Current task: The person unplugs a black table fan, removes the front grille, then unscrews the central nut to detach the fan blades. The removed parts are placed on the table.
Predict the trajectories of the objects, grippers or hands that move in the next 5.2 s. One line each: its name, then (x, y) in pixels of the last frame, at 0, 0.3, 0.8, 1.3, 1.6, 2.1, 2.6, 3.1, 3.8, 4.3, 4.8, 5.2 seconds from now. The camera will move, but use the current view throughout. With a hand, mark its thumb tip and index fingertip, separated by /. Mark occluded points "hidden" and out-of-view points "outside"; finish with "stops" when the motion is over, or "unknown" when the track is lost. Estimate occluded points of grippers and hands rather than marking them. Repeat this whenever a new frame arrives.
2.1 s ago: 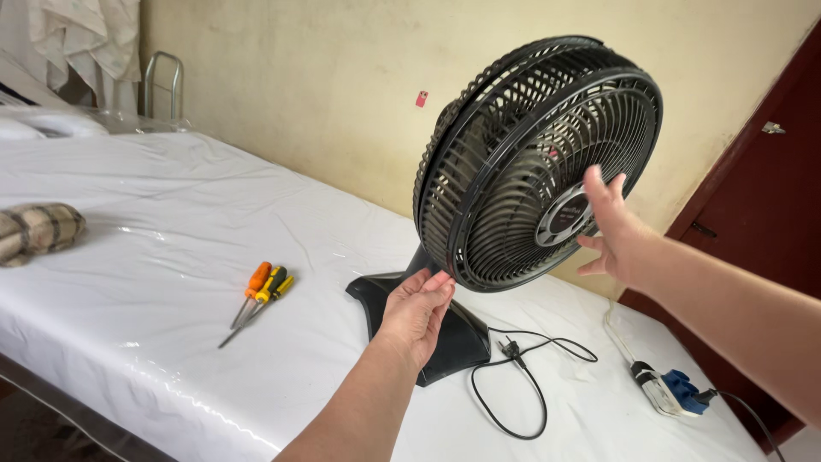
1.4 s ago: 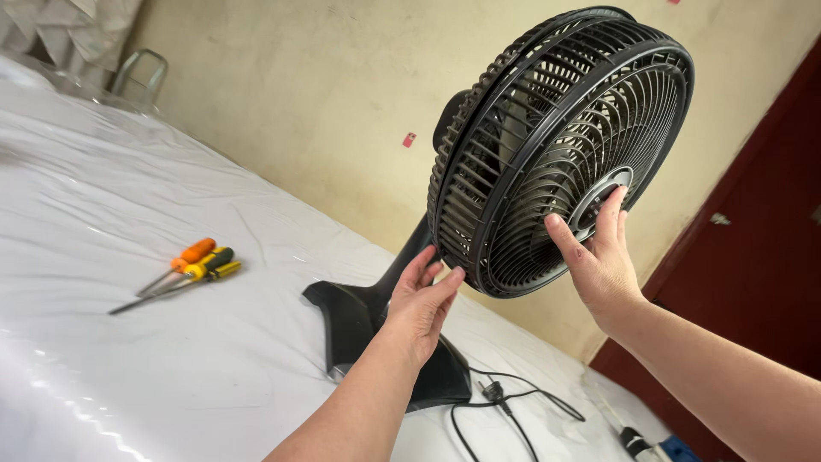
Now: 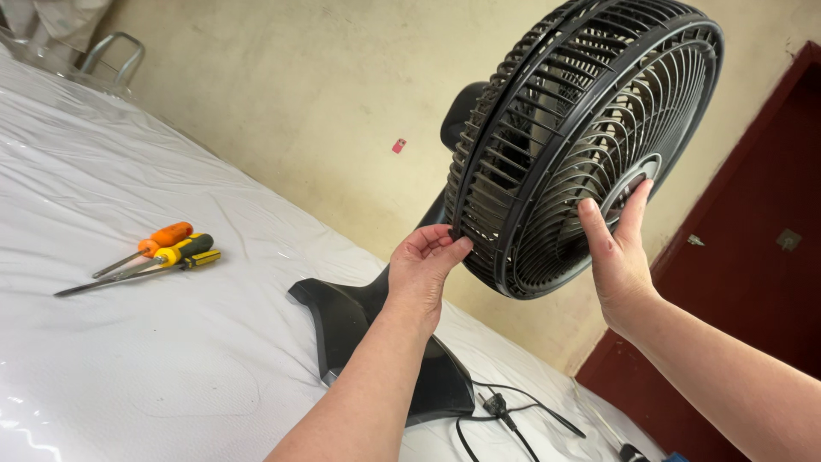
black front fan grille: (594, 148) (590, 158) (591, 163) (587, 162) (586, 162) (593, 164) (613, 162) (635, 161) (612, 169) (601, 117) outside outside
left hand: (468, 244)/(454, 230) (461, 244)/(447, 229) (465, 243)/(451, 229) (460, 236)/(446, 227) (465, 241)/(448, 232) (465, 245)/(444, 233) (486, 262)/(448, 253) (509, 255)/(494, 232) (421, 272)/(450, 238) (139, 346)/(228, 344) unknown
right hand: (583, 201)/(648, 182) (579, 206)/(644, 186) (578, 201)/(606, 238) (573, 202)/(613, 227) (578, 202)/(614, 220) (577, 209)/(609, 226) (621, 214)/(615, 233) (649, 217)/(642, 248) (672, 258)/(681, 295) (765, 366)/(788, 340) unknown

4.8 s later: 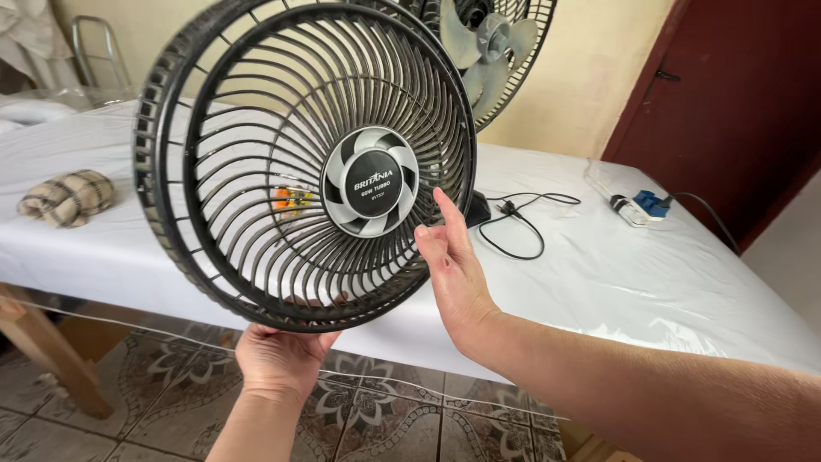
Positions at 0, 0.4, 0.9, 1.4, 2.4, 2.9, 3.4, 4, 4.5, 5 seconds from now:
black front fan grille: (314, 167) (267, 201) (245, 199) (281, 167) (295, 101) (295, 100) (304, 108) (314, 117) (307, 129) (307, 129)
bunch of orange and yellow screwdrivers: (290, 200) (290, 200) (290, 200) (290, 200) (290, 200) (296, 195) (288, 183) (279, 178) (281, 172) (269, 195)
left hand: (285, 311)/(303, 297) (221, 318)/(260, 313) (198, 254)/(246, 260) (185, 194)/(254, 214) (236, 147)/(253, 173) (299, 224)/(311, 213) (288, 215)/(296, 203) (264, 214)/(281, 199) (275, 205)/(281, 195) (323, 199)/(317, 186)
right hand: (422, 232)/(441, 196) (372, 214)/(420, 222) (290, 254)/(307, 228) (333, 208)/(340, 203) (331, 125)/(330, 144) (331, 120)/(333, 137) (328, 127)/(327, 141) (327, 134)/(331, 147) (326, 162)/(331, 162) (343, 170)/(338, 170)

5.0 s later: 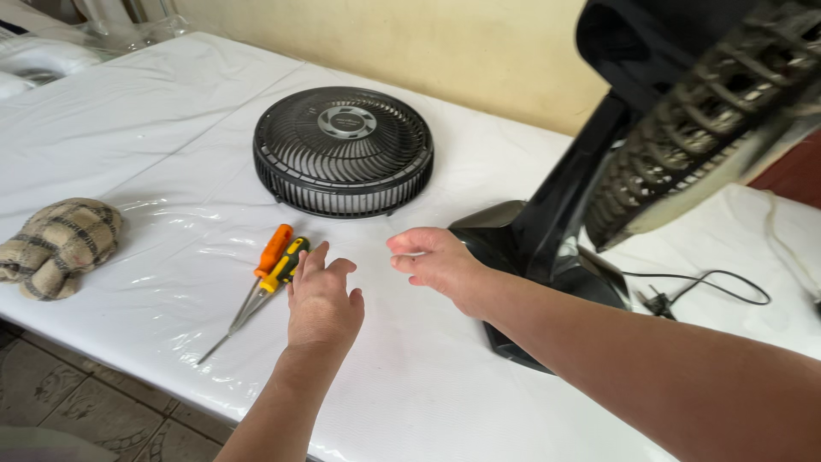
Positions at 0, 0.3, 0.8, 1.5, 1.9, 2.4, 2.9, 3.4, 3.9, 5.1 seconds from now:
black table fan body: (629, 173) (629, 173) (629, 173) (626, 169) (601, 156) (608, 151) (651, 160) (693, 145) stops
left hand: (355, 296)/(351, 268) (405, 323)/(401, 293) (551, 374)/(529, 345) (562, 275)/(531, 239) (506, 257)/(499, 215) (472, 233)/(446, 170) (512, 251)/(486, 189) (561, 223)/(543, 202) (619, 191)/(597, 177) (799, 85)/(733, 147)
right hand: (395, 261)/(390, 248) (440, 346)/(428, 331) (609, 428)/(579, 401) (762, 237)/(767, 207) (793, 208)/(801, 158) outside outside (797, 293)/(774, 298) outside/(791, 148) outside

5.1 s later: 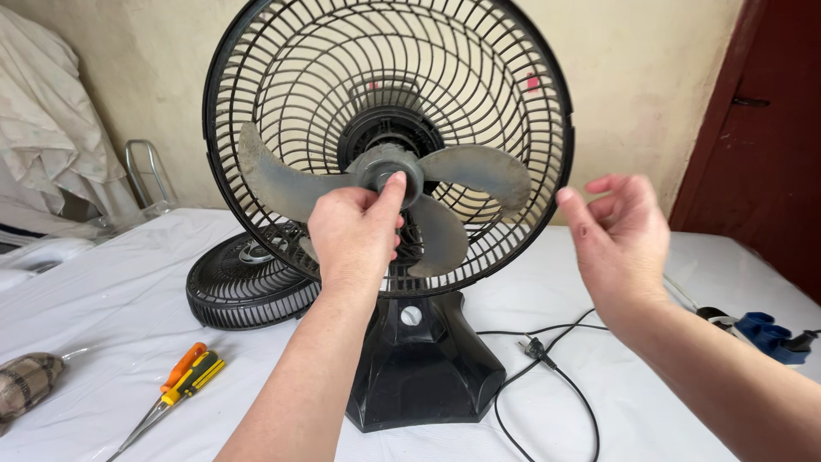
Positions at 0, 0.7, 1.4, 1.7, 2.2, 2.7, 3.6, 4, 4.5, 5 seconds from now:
dusty gray fan blades: (389, 177) (374, 187) (369, 193) (374, 185) (384, 179) (393, 182) (368, 200) (351, 202) (343, 209) (354, 224)
left hand: (400, 177)/(399, 216) (379, 178)/(395, 208) (375, 180)/(394, 203) (361, 172)/(356, 198) (392, 222)/(373, 178) (402, 226)/(381, 193) (390, 224)/(366, 180) (385, 224)/(356, 186) (388, 230)/(355, 189) (392, 246)/(360, 206)
right hand: (565, 195)/(589, 193) (476, 177)/(486, 177) (472, 195)/(483, 203) (472, 215)/(479, 224) (446, 209)/(448, 180) (460, 223)/(461, 184) (450, 212)/(443, 161) (447, 210)/(440, 160) (448, 212)/(442, 160) (463, 232)/(457, 181)

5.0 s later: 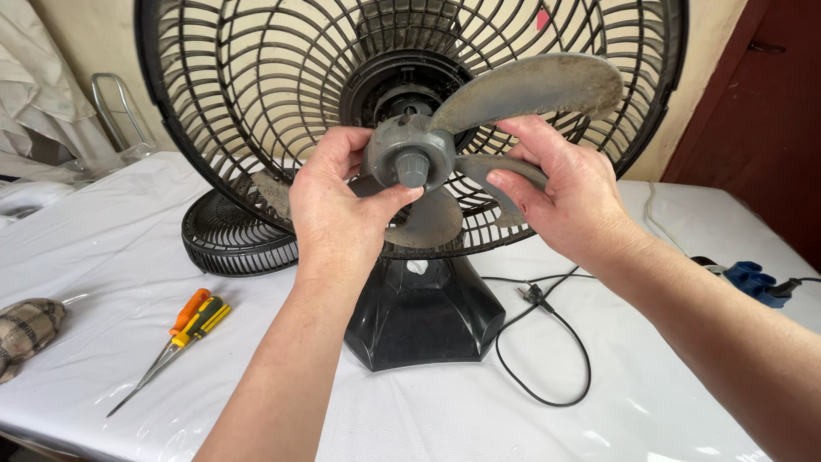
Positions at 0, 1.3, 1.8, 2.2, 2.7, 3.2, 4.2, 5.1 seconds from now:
dusty gray fan blades: (410, 158) (405, 140) (403, 132) (415, 119) (393, 111) (382, 94) (388, 100) (371, 66)
left hand: (420, 193)/(385, 146) (400, 171)/(374, 122) (325, 189)/(301, 143) (274, 170)/(213, 123) (250, 144)/(230, 120) (258, 107)/(195, 33) (280, 109)/(218, 28) (258, 56)/(244, 30)
right hand: (497, 182)/(497, 123) (480, 167)/(476, 109) (464, 166)/(467, 116) (470, 160)/(472, 117) (426, 126)/(452, 159) (395, 84)/(388, 113) (392, 91)/(407, 126) (362, 74)/(383, 92)

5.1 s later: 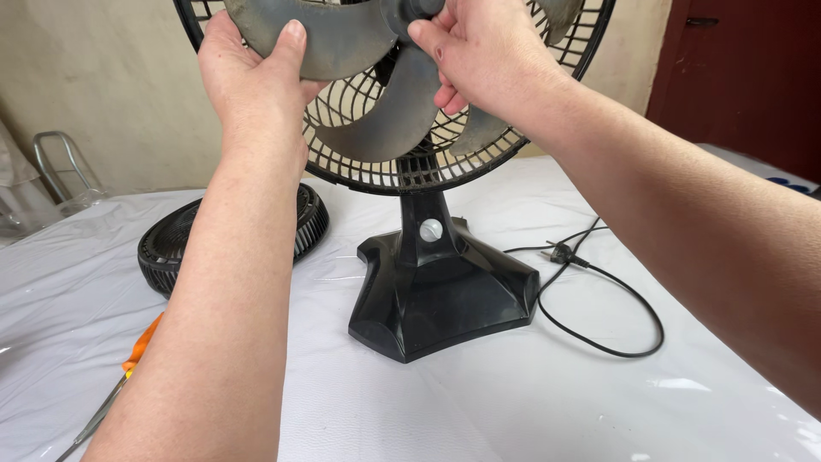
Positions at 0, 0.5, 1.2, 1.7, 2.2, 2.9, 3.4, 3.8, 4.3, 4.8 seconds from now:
black table fan body: (417, 135) (417, 135) (417, 135) (417, 135) (417, 135) (417, 135) (417, 135) (456, 122) (454, 131) (454, 115)
dusty gray fan blades: (421, 18) (420, 22) (502, 37) (482, 6) (484, 10) (503, 34) (486, 72) (487, 66) (473, 75) (458, 51)
left hand: (292, 25)/outside (317, 52)/(304, 38) (426, 84)/(431, 81) (410, 32)/(405, 25) (413, 41)/(415, 38) (345, 37)/(387, 67) (373, 21)/(418, 45) (374, 37)/(432, 54) (357, 39)/(402, 55) outside
right hand: (415, 25)/(433, 48) (416, 15)/(446, 56) (491, 8)/(536, 56) (478, 2)/(495, 11) (471, 19)/(507, 10) outside/(580, 33) (453, 42)/(481, 64) (460, 39)/(490, 35) (440, 47)/(467, 47) (413, 50)/(440, 49)

